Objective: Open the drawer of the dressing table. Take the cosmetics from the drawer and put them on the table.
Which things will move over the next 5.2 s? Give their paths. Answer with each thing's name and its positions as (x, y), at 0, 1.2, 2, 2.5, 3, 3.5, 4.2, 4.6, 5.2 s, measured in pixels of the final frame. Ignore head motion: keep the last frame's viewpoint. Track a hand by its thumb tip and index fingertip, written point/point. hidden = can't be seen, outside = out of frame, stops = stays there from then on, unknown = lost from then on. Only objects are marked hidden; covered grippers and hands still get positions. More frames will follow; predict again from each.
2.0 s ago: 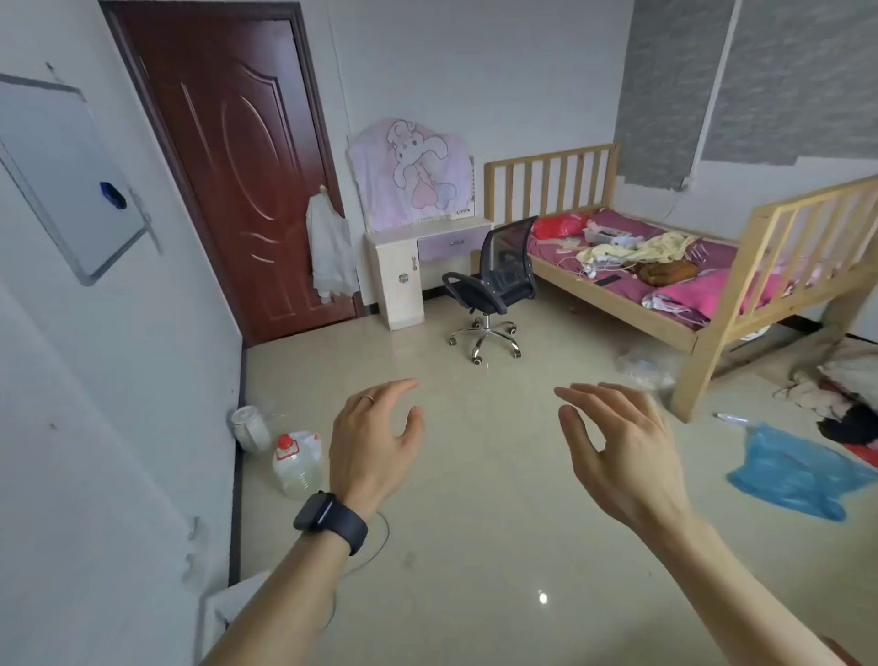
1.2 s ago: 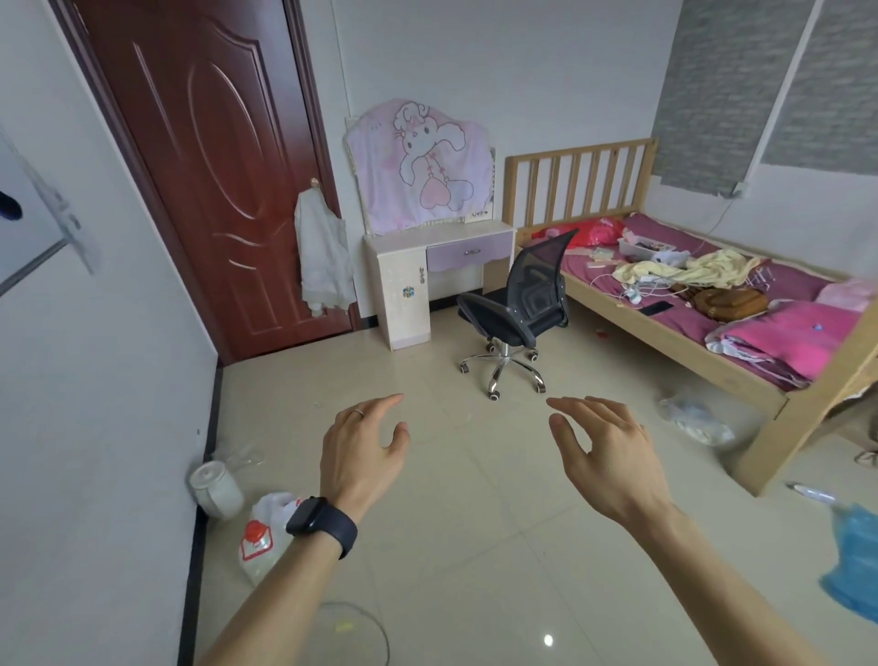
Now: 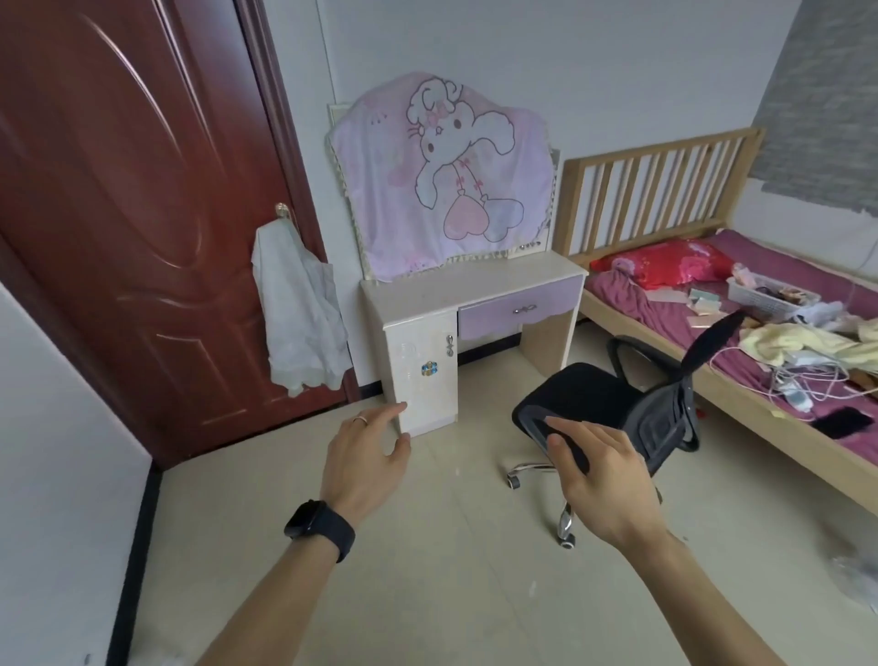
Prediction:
lilac-fronted wooden drawer: (521, 308) (521, 308) (528, 312) (531, 324) (531, 322) (538, 337) (541, 352) (540, 361) (540, 374)
left hand: (404, 437)/(402, 404) (461, 297)/(462, 295) (485, 291)/(489, 285) stops
right hand: (556, 437)/(547, 420) (504, 292)/(504, 294) (518, 304)/(513, 308) (521, 312)/(520, 313) (502, 300)/(523, 307) (507, 315)/(523, 316) (513, 327)/(521, 320) (514, 330)/(527, 324) (512, 337)/(521, 340)

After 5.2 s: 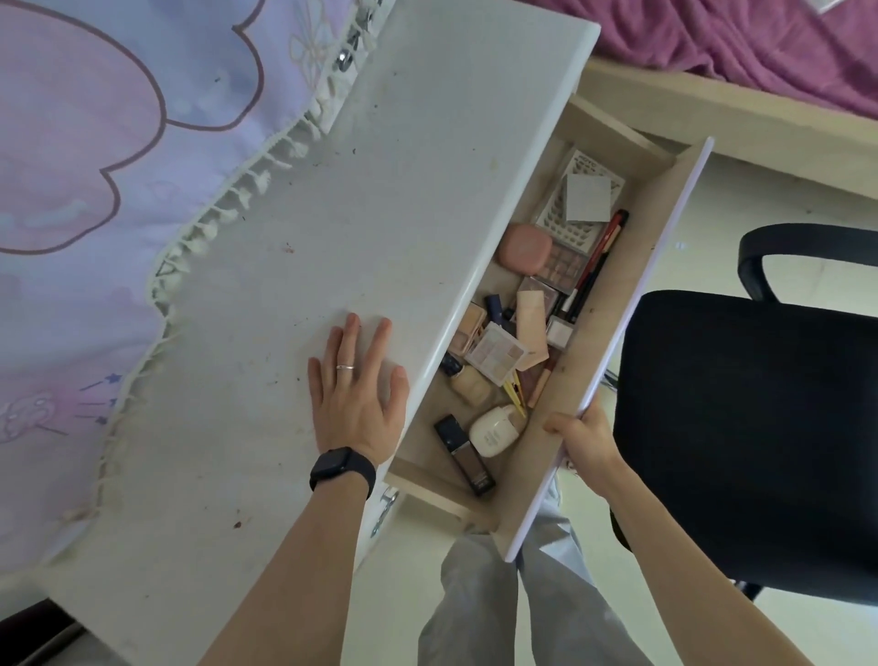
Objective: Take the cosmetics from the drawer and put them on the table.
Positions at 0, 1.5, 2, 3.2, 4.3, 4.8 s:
square foundation bottle with black cap: (464, 455) (449, 435) (468, 448) outside (164, 326) (157, 327)
clear square eyeshadow palette: (495, 353) (496, 369) (540, 400) (72, 582) (91, 580) (91, 580)
left hand: (393, 370)/(380, 326) (491, 451)/(454, 420) (490, 458)/(464, 433) outside (164, 343)/(124, 299) (201, 374)/(143, 336)
right hand: (546, 428)/(554, 396) (501, 376)/(521, 353) (540, 402)/(545, 383) (84, 569)/(117, 543) (355, 410)/(372, 359) (351, 412)/(369, 361)

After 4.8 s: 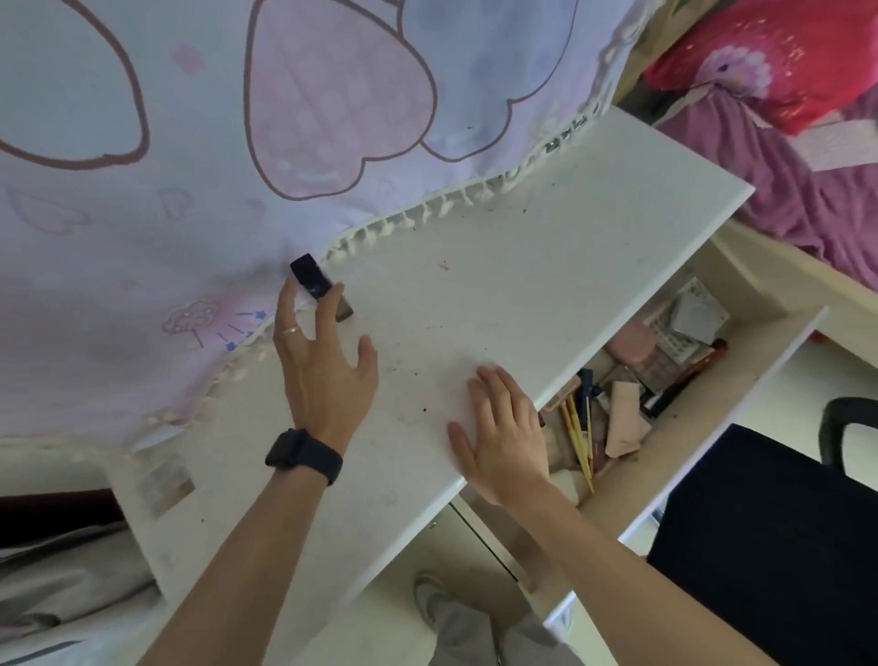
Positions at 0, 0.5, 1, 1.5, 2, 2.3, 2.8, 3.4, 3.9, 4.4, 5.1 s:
peach cosmetic tube: (624, 419) (624, 419) (621, 390) (636, 379) (540, 389) (331, 367) (350, 335) (365, 353) (337, 319) stops
silver square compact: (697, 317) (697, 317) (697, 317) (696, 309) (678, 403) (506, 447) (440, 410) (440, 410) (442, 411) (452, 411) (269, 479)
left hand: (362, 337)/(339, 289) (594, 473)/(598, 440) (649, 424)/(637, 374) (652, 421)/(644, 381) (565, 409)/(530, 355) (372, 399)/(332, 369) (387, 353)/(360, 336) (379, 370)/(365, 345) (356, 335)/(345, 335) (354, 380)/(340, 363) (274, 471)/(270, 445)
right hand: (456, 419)/(479, 382) (664, 478)/(661, 464) (706, 363)/(703, 335) (686, 334)/(682, 297) (674, 396)/(665, 346) (484, 454)/(482, 399) (439, 433)/(448, 378) (434, 435)/(451, 381) (435, 434)/(453, 381) (450, 450)/(475, 379) (315, 464)/(329, 425)

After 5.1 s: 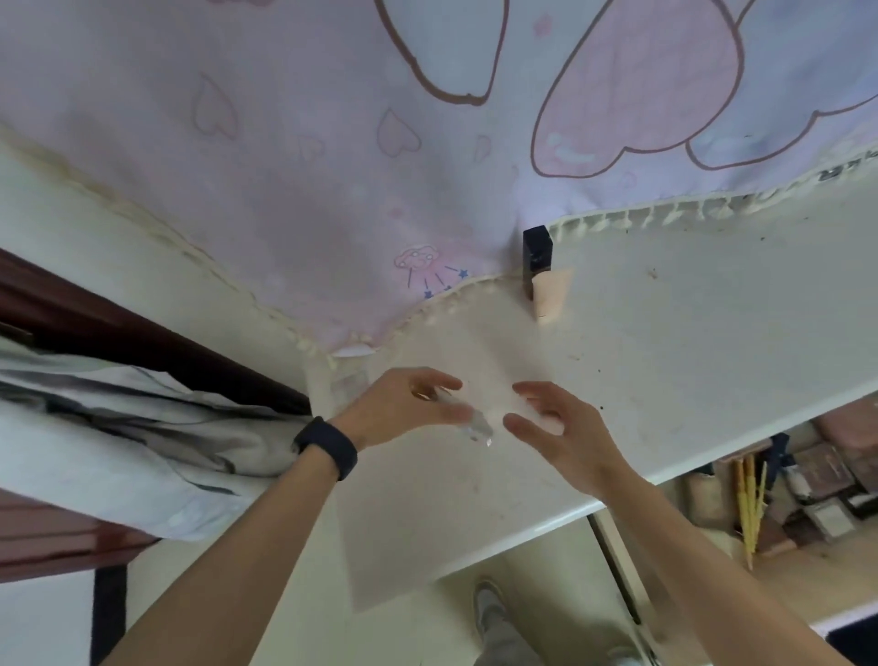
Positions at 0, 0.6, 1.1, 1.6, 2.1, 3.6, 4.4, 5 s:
silver square compact: (464, 416) (418, 374) (418, 374) (406, 373) stops
white rounded bottle with shiny cap: (695, 552) (695, 552) (695, 552) (695, 552) (713, 551) (598, 444) (499, 298) (502, 290)
beige foundation bottle with round black cap: (707, 494) (707, 494) (707, 494) (707, 494) (707, 494) (819, 515) (607, 290) (576, 250)
left hand: (470, 410)/(463, 388) (424, 402)/(425, 343) (432, 399)/(441, 353) (721, 573)/(735, 556) (676, 592)/(696, 573) (626, 483)/(609, 443) (517, 321)/(511, 289) (521, 318)/(487, 267)
right hand: (504, 418)/(513, 389) (516, 451)/(532, 419) (522, 454)/(534, 422) (801, 613)/(803, 598) (801, 591)/(789, 603) (768, 539)/(791, 543) (593, 316)/(597, 289) (585, 293)/(605, 238)

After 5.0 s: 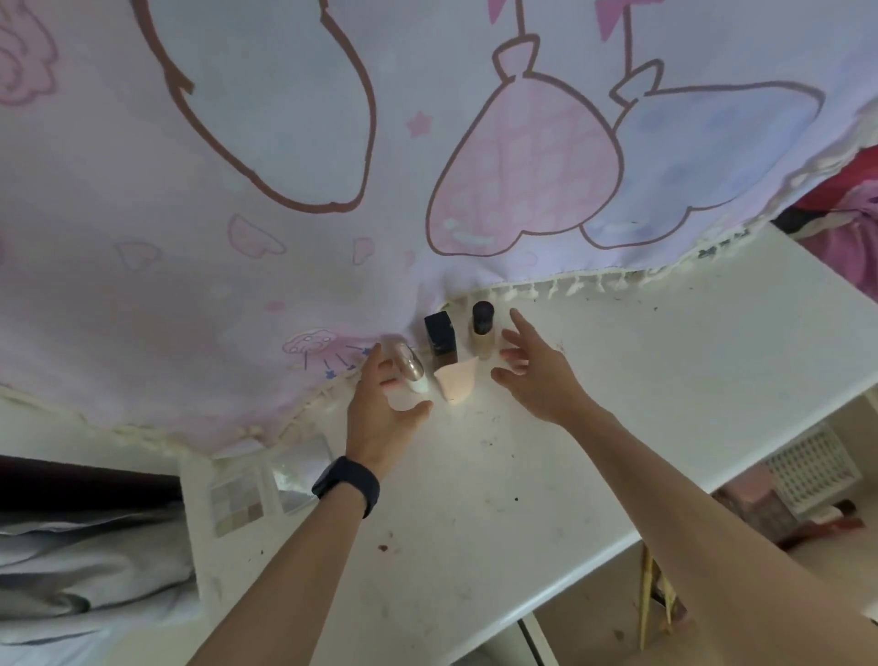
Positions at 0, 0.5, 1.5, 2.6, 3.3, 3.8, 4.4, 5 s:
yellow makeup brushes: (649, 590) (649, 590) (656, 557) (634, 506) (552, 363) (545, 368) (538, 360) (531, 354)
pink lip gloss: (685, 601) (685, 601) (685, 601) (765, 619) (601, 352) (569, 326) (559, 326) (559, 330)
left hand: (429, 402)/(391, 346) (557, 569)/(560, 523) (667, 579)/(647, 589) (650, 517)/(650, 518) (560, 360)/(558, 364) (545, 360)/(532, 366) (548, 350)/(524, 337) (562, 397)/(545, 374)
right hand: (493, 371)/(511, 312) (634, 576)/(631, 535) (738, 607)/(737, 610) (765, 584)/(760, 637) (599, 352)/(599, 344) (567, 332)/(569, 306) (569, 323)/(563, 316) (655, 417)/(649, 399)

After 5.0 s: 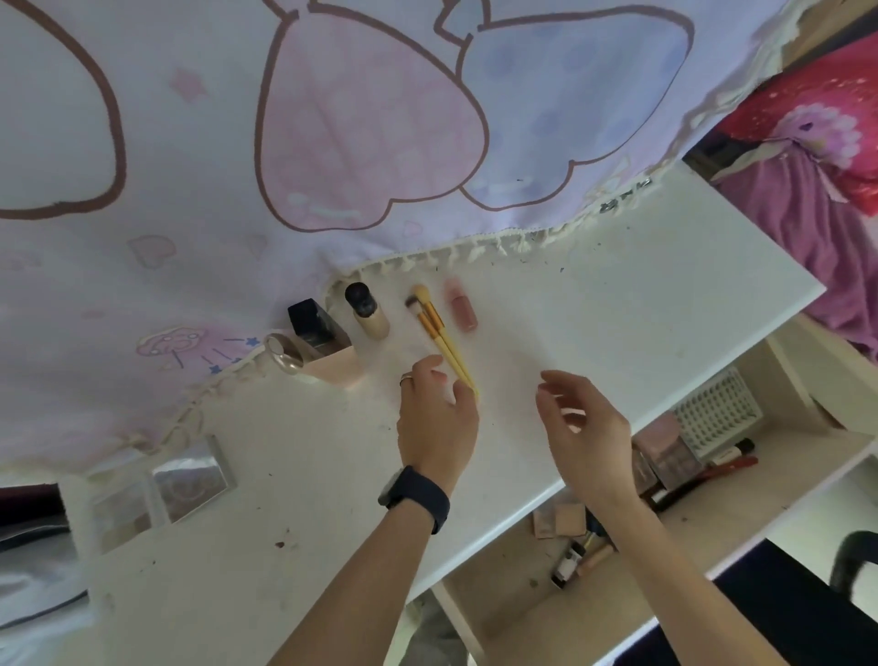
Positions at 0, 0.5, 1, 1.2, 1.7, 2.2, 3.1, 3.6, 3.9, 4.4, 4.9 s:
yellow makeup brushes: (442, 338) (442, 338) (442, 338) (442, 338) (442, 338) (442, 338) (442, 338) (431, 358) (400, 450) (396, 435) (393, 430)
small white tube with black ends: (568, 563) (568, 563) (577, 556) (586, 569) (567, 569) (505, 474) (487, 350) (461, 364) (464, 358) (454, 348) (444, 331)
navy tube and small white tube pair: (594, 522) (594, 522) (601, 499) (616, 495) (611, 492) (646, 522) (492, 305) stops
left hand: (457, 379)/(441, 354) (570, 609)/(573, 577) (568, 565)/(569, 545) (588, 581)/(583, 554) (578, 581)/(570, 561) (517, 477)/(505, 462) (452, 337)/(428, 333) (441, 377)/(424, 381) (421, 471)/(401, 475) (422, 437)/(389, 452) (412, 436)/(387, 451)
right hand: (546, 394)/(541, 375) (620, 620)/(612, 600) (600, 517)/(625, 489) (610, 508)/(638, 486) (600, 506)/(617, 501) (620, 528)/(623, 525) (493, 313)/(500, 283) (495, 380)/(512, 346) (465, 419)/(459, 373) (466, 403)/(453, 357) (471, 345)/(492, 302)

